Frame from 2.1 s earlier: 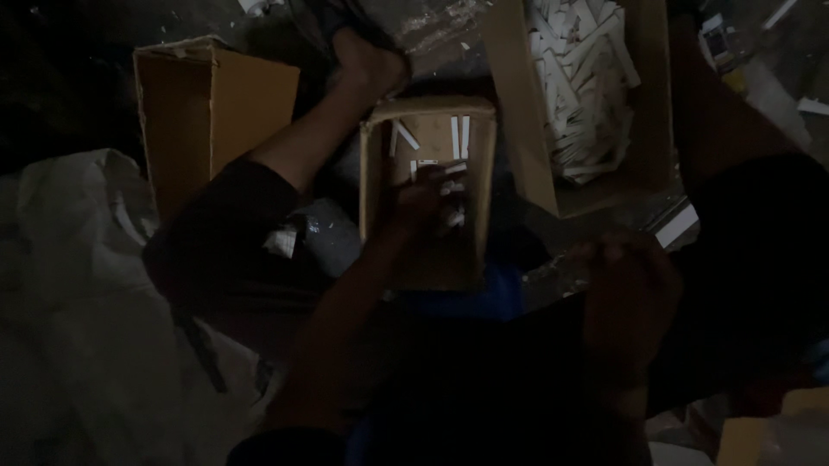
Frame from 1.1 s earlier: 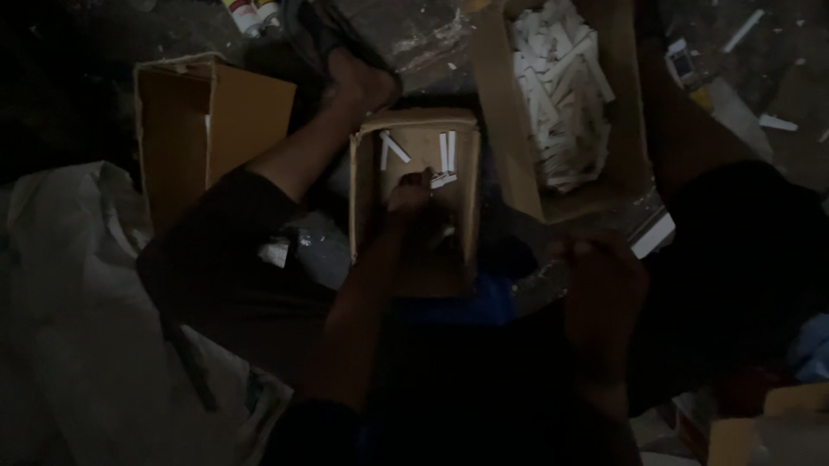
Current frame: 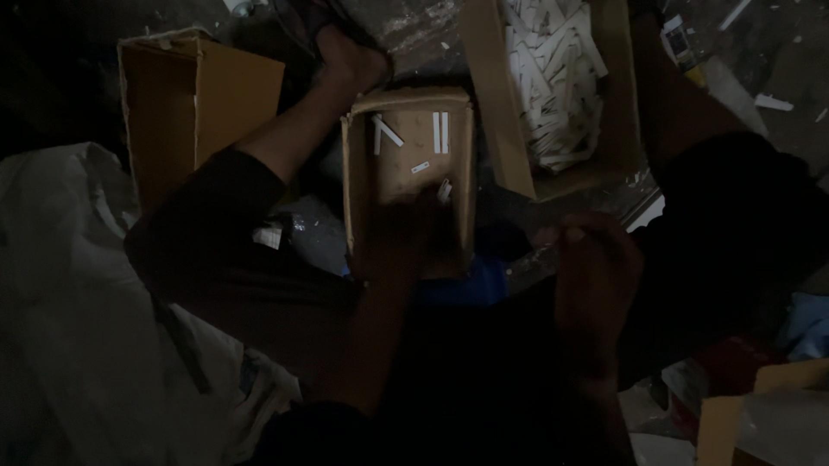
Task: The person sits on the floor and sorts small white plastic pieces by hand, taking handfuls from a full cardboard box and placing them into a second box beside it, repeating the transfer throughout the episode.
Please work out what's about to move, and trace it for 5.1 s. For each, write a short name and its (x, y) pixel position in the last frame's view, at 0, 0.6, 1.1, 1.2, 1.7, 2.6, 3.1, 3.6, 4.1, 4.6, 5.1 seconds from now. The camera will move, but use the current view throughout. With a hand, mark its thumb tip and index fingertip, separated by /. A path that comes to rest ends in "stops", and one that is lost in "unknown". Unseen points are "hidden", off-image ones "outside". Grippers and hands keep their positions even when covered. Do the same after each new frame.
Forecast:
bundle of white plastic pieces: (443, 193) (436, 183) (444, 188) (444, 186) (442, 186) (307, 112) (328, 111) (304, 100) (300, 95) (278, 97) (326, 114)
left hand: (396, 62)/(394, 12) (452, 168)/(464, 151) (460, 201)/(447, 179) (461, 200)/(446, 179) (459, 193)/(439, 179) (332, 108)/(340, 102) (343, 124)/(352, 113) (322, 104)/(327, 88) (318, 91)/(326, 83) (300, 79)/(305, 63) (356, 93)/(352, 98)
right hand: (574, 234)/(560, 221) (579, 235)/(560, 233) (585, 233)/(571, 220) (584, 234)/(568, 219) (543, 211)/(537, 205) (393, 104)/(400, 95) (363, 109)/(359, 103) (338, 94)/(330, 90) (382, 121)/(386, 113) (353, 196)/(372, 178) (353, 199)/(368, 187)

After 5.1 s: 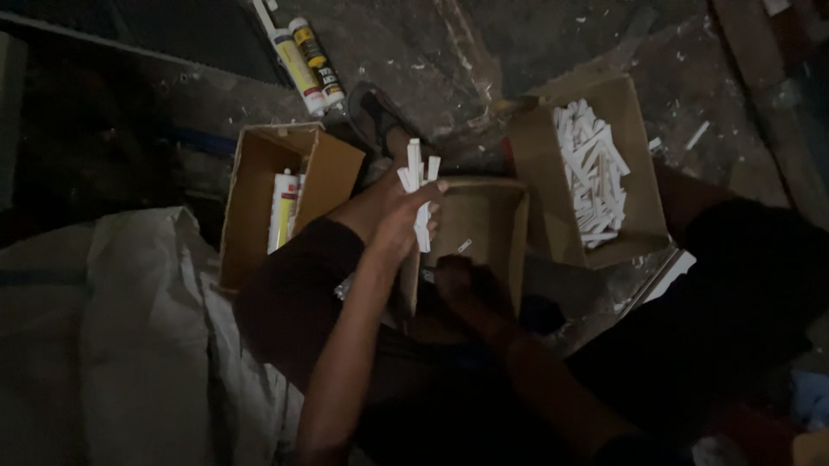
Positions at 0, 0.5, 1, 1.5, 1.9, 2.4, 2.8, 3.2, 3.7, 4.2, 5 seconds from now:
bundle of white plastic pieces: (418, 190) (450, 217) (499, 376) (487, 361) (493, 260) (498, 258) (505, 269) (500, 267) (507, 279) (495, 273) (500, 269)
small bunch of white plastic pieces: (430, 274) (489, 333) (591, 329) (519, 300) (512, 258) (532, 265) hidden hidden hidden hidden hidden
white plastic strip: hidden hidden hidden hidden hidden hidden hidden hidden hidden (550, 264) (527, 248)
left hand: (449, 175)/(441, 179) (467, 204)/(472, 213) (512, 395)/(520, 384) (506, 374)/(508, 363) (497, 260)/(512, 246) (501, 250)/(518, 240) (497, 251)/(522, 244) (502, 259)/(515, 254) (510, 272)/(522, 256) (509, 272)/(518, 266) (519, 286)/(516, 272)
right hand: (411, 267)/(424, 258) (462, 347)/(465, 340) (540, 344)/(545, 338) (500, 326)/(500, 330) (507, 272)/(516, 245) (526, 264)/(531, 241) (570, 249)/(568, 238) (521, 268)/(528, 257) (531, 260)/(542, 259) (559, 255)/(557, 240) (535, 247)/(534, 235)

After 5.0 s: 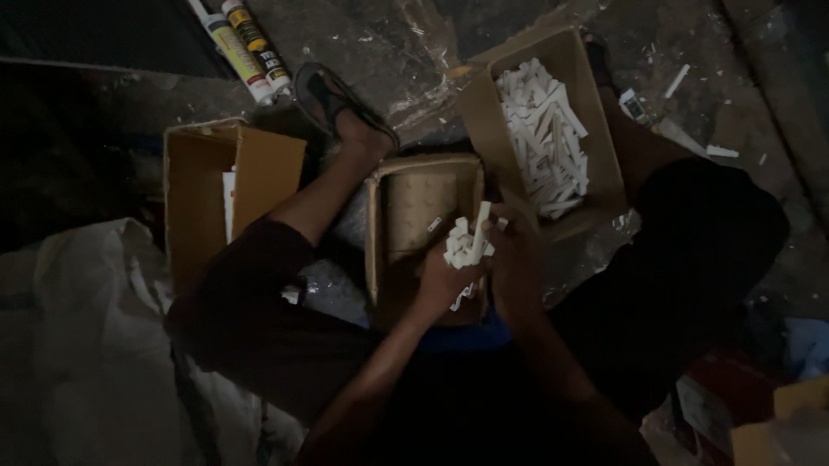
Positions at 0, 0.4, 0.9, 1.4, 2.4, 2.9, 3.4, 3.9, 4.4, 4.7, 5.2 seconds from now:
bundle of white plastic pieces: (464, 249) (451, 253) (449, 253) (451, 249) (445, 247) (445, 247) (448, 248) (437, 247) (455, 251) stops
white plastic strip: (482, 227) (514, 220) (492, 258) (484, 239) (493, 249) (497, 251) (505, 241) (492, 241) (499, 239) (497, 239) (491, 231)
left hand: (483, 264)/(480, 250) (477, 257)/(475, 247) (475, 256)/(471, 245) (472, 258)/(474, 251) (467, 250)/(466, 243) (467, 249)/(464, 243) (468, 256)/(466, 250) (457, 255)/(456, 253) (478, 260)/(474, 250) stops
right hand: (489, 225)/(489, 211) (525, 217)/(533, 197) (494, 257)/(502, 240) (486, 257)/(493, 239) (486, 255)/(494, 240) (491, 258)/(503, 247) (504, 244)/(504, 233) (484, 247)/(504, 223) (496, 248)/(517, 224) (491, 248)/(510, 228) (486, 249)/(502, 220)

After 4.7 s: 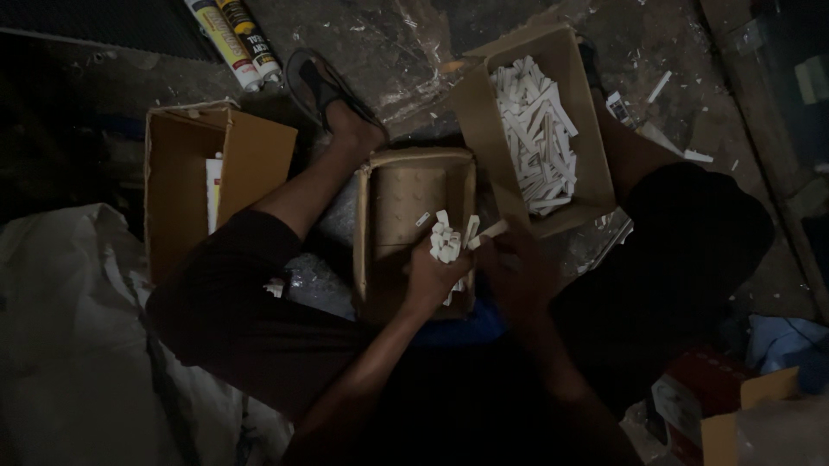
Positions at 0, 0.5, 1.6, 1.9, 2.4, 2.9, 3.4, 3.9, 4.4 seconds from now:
bundle of white plastic pieces: (446, 246) (449, 248) (451, 256) (449, 254) (418, 237) (402, 235) (398, 230) (428, 238) (451, 244)
white plastic strip: (488, 234) (483, 226) (483, 241) (488, 254) hidden hidden hidden hidden hidden
left hand: (469, 255)/(465, 249) (469, 258)/(467, 244) (473, 268)/(473, 253) (472, 264)/(469, 254) (440, 237)/(442, 214) (412, 231)/(411, 207) (407, 231)/(411, 199) (436, 244)/(447, 202) (438, 238)/(464, 210)
right hand: (483, 243)/(501, 224) (478, 244)/(494, 215) (493, 232)/(488, 233) (501, 235)/(502, 234) (564, 214)/(585, 190) (421, 281)/(436, 242) (467, 258)/(459, 237) (462, 253)/(473, 227) (471, 247)/(472, 225)

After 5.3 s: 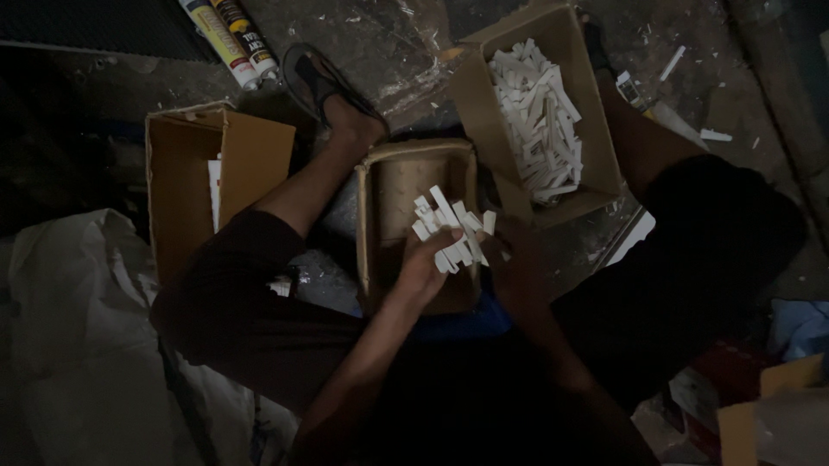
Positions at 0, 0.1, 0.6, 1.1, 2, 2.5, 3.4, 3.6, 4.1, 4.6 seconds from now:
bundle of white plastic pieces: (448, 230) (448, 230) (381, 209) (471, 234) (470, 203) (469, 187) (456, 226) (445, 223) (430, 224) (400, 222)
left hand: (455, 233)/(458, 206) (455, 230)/(458, 211) (396, 211)/(384, 196) (477, 239)/(477, 232) (392, 122)/(401, 121) (425, 148)/(435, 147) (459, 207)/(482, 204) (433, 197)/(462, 191) (426, 199)/(460, 185) (394, 192)/(421, 173)
right hand: (483, 238)/(484, 227) (486, 236)/(485, 221) (463, 217)/(468, 190) (486, 219)/(480, 219) unknown

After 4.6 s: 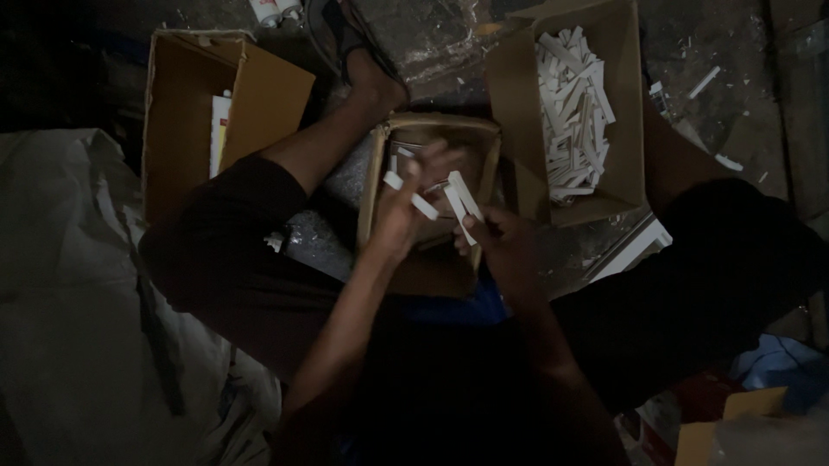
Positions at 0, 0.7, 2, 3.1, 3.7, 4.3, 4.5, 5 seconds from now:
handful of white plastic pieces: hidden (582, 177) (475, 216) (471, 215) (465, 216) (484, 225) (485, 225) (476, 218)
left hand: (413, 165)/(441, 149) (430, 175)/(435, 180) (456, 186)/(488, 196) (451, 185)/(466, 187) (437, 189)/(456, 188) (431, 182)/(450, 171) (431, 182)/(447, 176) (450, 193)/(459, 171)
right hand: (467, 217)/(460, 214) (561, 171)/(582, 153) (480, 231)/(487, 194) (495, 225)/(494, 201) (489, 226)/(485, 202) (496, 223)/(498, 207) stops

